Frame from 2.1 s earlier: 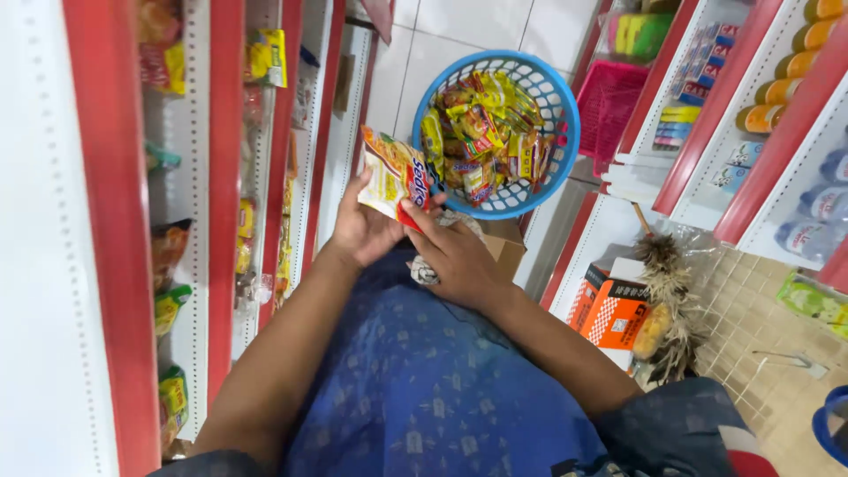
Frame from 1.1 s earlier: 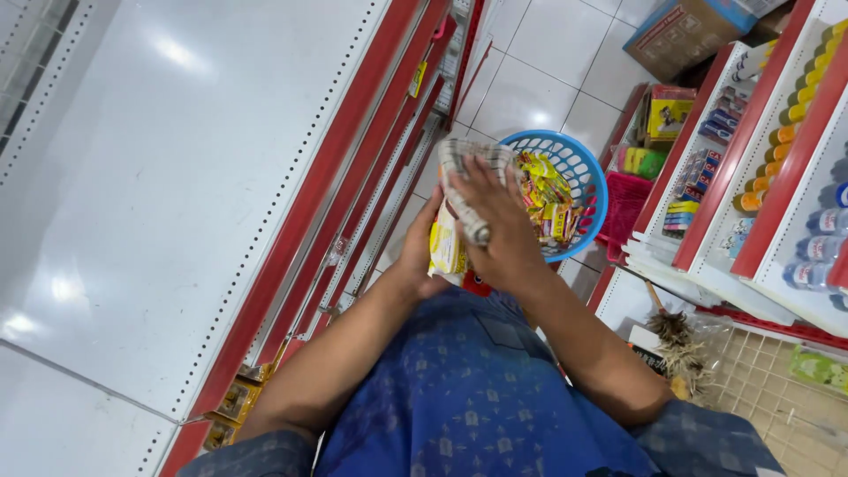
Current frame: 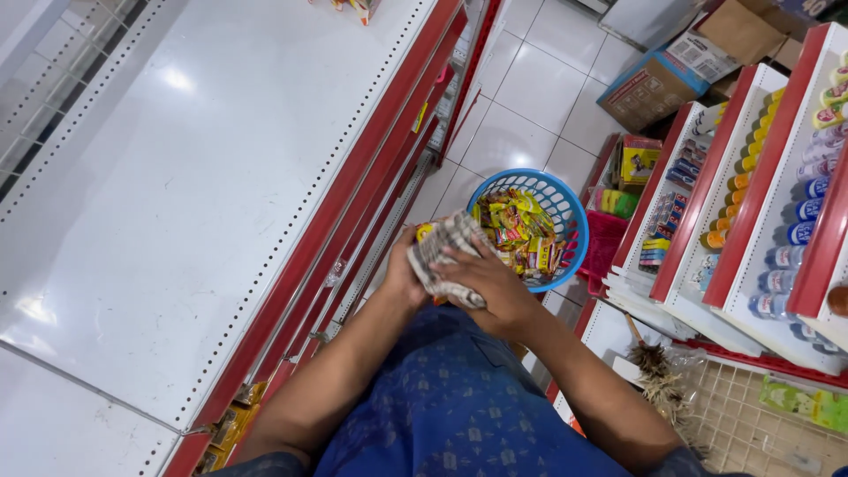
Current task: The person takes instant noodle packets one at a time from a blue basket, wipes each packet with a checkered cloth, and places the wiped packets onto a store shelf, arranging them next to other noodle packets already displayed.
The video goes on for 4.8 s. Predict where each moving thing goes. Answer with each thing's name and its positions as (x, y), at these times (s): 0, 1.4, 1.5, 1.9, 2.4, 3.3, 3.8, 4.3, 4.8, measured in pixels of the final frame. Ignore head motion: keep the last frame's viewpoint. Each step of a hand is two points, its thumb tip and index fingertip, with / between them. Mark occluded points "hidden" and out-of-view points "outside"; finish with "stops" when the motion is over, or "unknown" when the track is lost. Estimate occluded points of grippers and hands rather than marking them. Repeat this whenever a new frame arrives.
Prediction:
checkered cloth: (448, 254) outside outside (438, 7) (489, 83) (507, 291) (502, 290) (503, 273) (510, 258)
orange Mie Sedaap noodle packet: (424, 236) outside outside outside outside stops
orange Mie Sedaap noodle packet: (517, 252) (517, 252) (517, 252) (517, 252) (517, 252) (517, 252) (520, 247) (525, 239) (529, 233)
left hand: (414, 224)/(451, 226) (401, 8)/(369, 16) outside/(365, 7) outside/(367, 10) (511, 96)/(490, 54) (481, 274)/(467, 270) (470, 250)/(457, 249) (482, 244)/(471, 245) (507, 229)/(496, 229)
right hand: (449, 301)/(434, 282) outside outside outside (500, 62)/(488, 81) (522, 281)/(527, 271) (505, 269)/(502, 263) (505, 255)/(510, 247) (517, 253)/(516, 249)

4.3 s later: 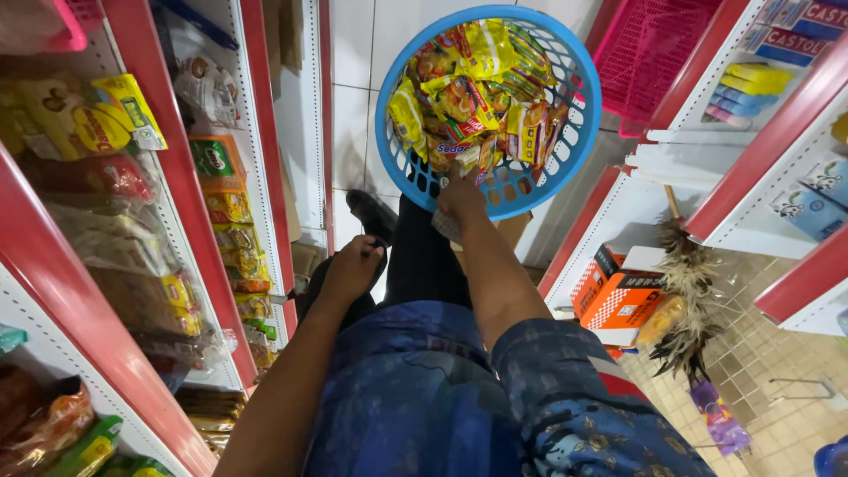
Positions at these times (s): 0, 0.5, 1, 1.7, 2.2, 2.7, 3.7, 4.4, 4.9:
checkered cloth: (447, 221) (451, 206) (359, 395) outside outside outside hidden hidden outside
orange Mie Sedaap noodle packet: (473, 159) (472, 161) (324, 297) (192, 386) (274, 460) (265, 435) outside hidden outside
left hand: (382, 251)/(373, 241) (410, 226)/(400, 216) (292, 270)/(336, 231) (104, 452)/(162, 455) outside outside outside unknown
right hand: (446, 194)/(458, 163) (459, 197)/(460, 182) (383, 415)/(327, 382) outside outside outside unknown

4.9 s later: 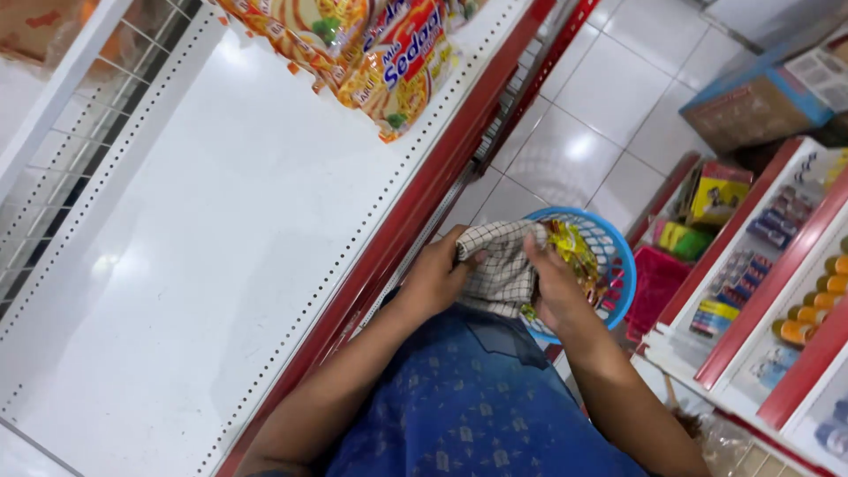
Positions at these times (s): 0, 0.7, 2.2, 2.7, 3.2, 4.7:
checkered cloth: (500, 265) (520, 362) (562, 304) (565, 323) (550, 401) (428, 393)
orange Mie Sedaap noodle packet: (584, 292) (584, 292) (584, 281) (570, 290) (456, 322) (423, 334)
left hand: (487, 260)/(480, 238) (486, 354)/(474, 347) (501, 309)/(494, 310) (514, 283)/(508, 303) (439, 272)/(502, 302) (413, 318)/(456, 332)
right hand: (536, 235)/(514, 236) (534, 353)/(551, 340) (570, 293)/(576, 286) (565, 329)/(569, 308) (574, 405)/(566, 375) (441, 446)/(401, 418)

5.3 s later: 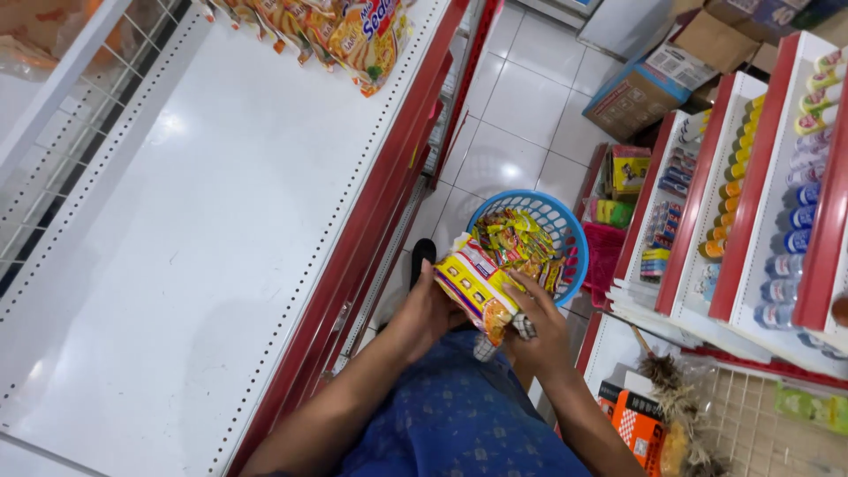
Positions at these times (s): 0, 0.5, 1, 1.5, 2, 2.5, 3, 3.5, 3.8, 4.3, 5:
checkered cloth: (506, 334) (496, 168) outside outside (489, 62) (500, 279) (520, 296) (533, 303) (530, 300) (525, 300) (534, 267)
orange Mie Sedaap noodle packet: (480, 285) (457, 140) outside outside hidden hidden hidden hidden hidden hidden hidden
orange Mie Sedaap noodle packet: (556, 276) (556, 276) (556, 276) (556, 276) (556, 276) (556, 276) (556, 276) (553, 274) (551, 273) (547, 276) (547, 242)
left hand: (426, 262)/(473, 265) (420, 175)/(404, 161) (384, 79)/(376, 71) (368, 81)/(365, 75) (424, 102)/(426, 86) (494, 265)/(479, 253) (483, 279)/(469, 268) (456, 280)/(446, 279) (471, 270)/(462, 270) (474, 270)/(465, 270) (511, 254)/(501, 248)
right hand: (501, 323)/(505, 284) (485, 147)/(478, 113) outside outside (505, 13)/(513, 37) (532, 246)/(503, 255) (528, 286)/(531, 285) (540, 292)/(545, 293) (540, 290)/(545, 292) (536, 290)/(538, 289) (542, 275)/(539, 255)

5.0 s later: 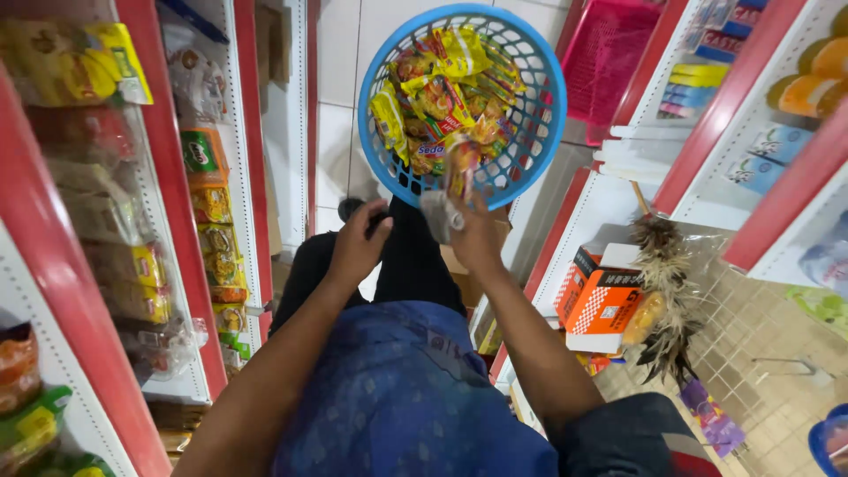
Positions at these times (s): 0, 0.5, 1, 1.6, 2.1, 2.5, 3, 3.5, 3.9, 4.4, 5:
checkered cloth: (441, 215) outside (203, 439) outside outside outside outside outside outside outside hidden
orange Mie Sedaap noodle packet: (461, 166) (229, 385) (194, 291) outside (83, 476) outside outside outside outside outside hidden
left hand: (391, 221)/(382, 202) (160, 426)/(239, 333) (164, 336)/(224, 296) outside outside/(38, 435) outside/(202, 462) outside outside outside outside unknown
right hand: (456, 224)/(449, 192) outside (192, 445)/(195, 407) outside outside outside outside/(299, 474) outside outside/(224, 452) outside unknown

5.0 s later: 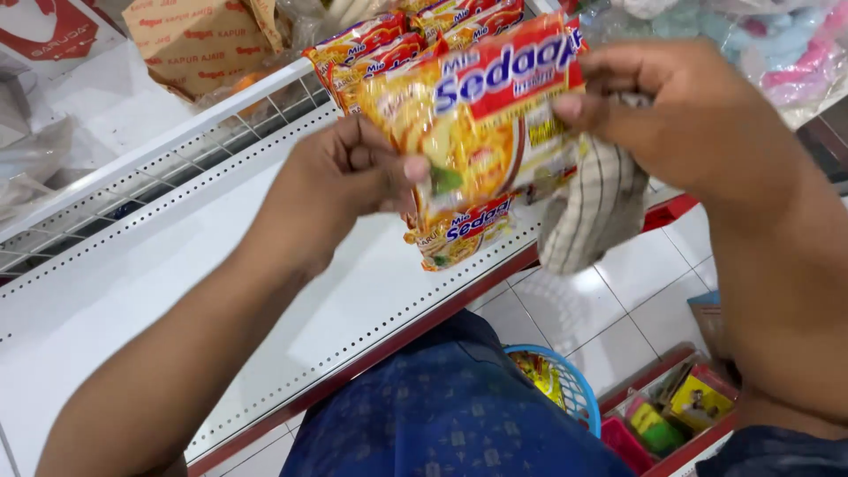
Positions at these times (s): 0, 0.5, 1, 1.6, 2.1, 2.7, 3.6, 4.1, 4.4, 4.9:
checkered cloth: (594, 199) (544, 92) (531, 115) (547, 362) outside outside outside outside outside outside
orange Mie Sedaap noodle packet: (477, 117) (411, 48) (395, 76) (385, 114) hidden hidden hidden hidden hidden hidden
left hand: (418, 165)/(406, 161) (370, 68)/(354, 86) (356, 103)/(333, 114) (369, 361)/(365, 356) outside outside outside outside (480, 455)/(476, 447) (507, 415)/(502, 397)
right hand: (562, 116)/(555, 95) (468, 24)/(481, 11) (453, 65)/(473, 43) (555, 289)/(555, 276) outside outside outside outside outside outside

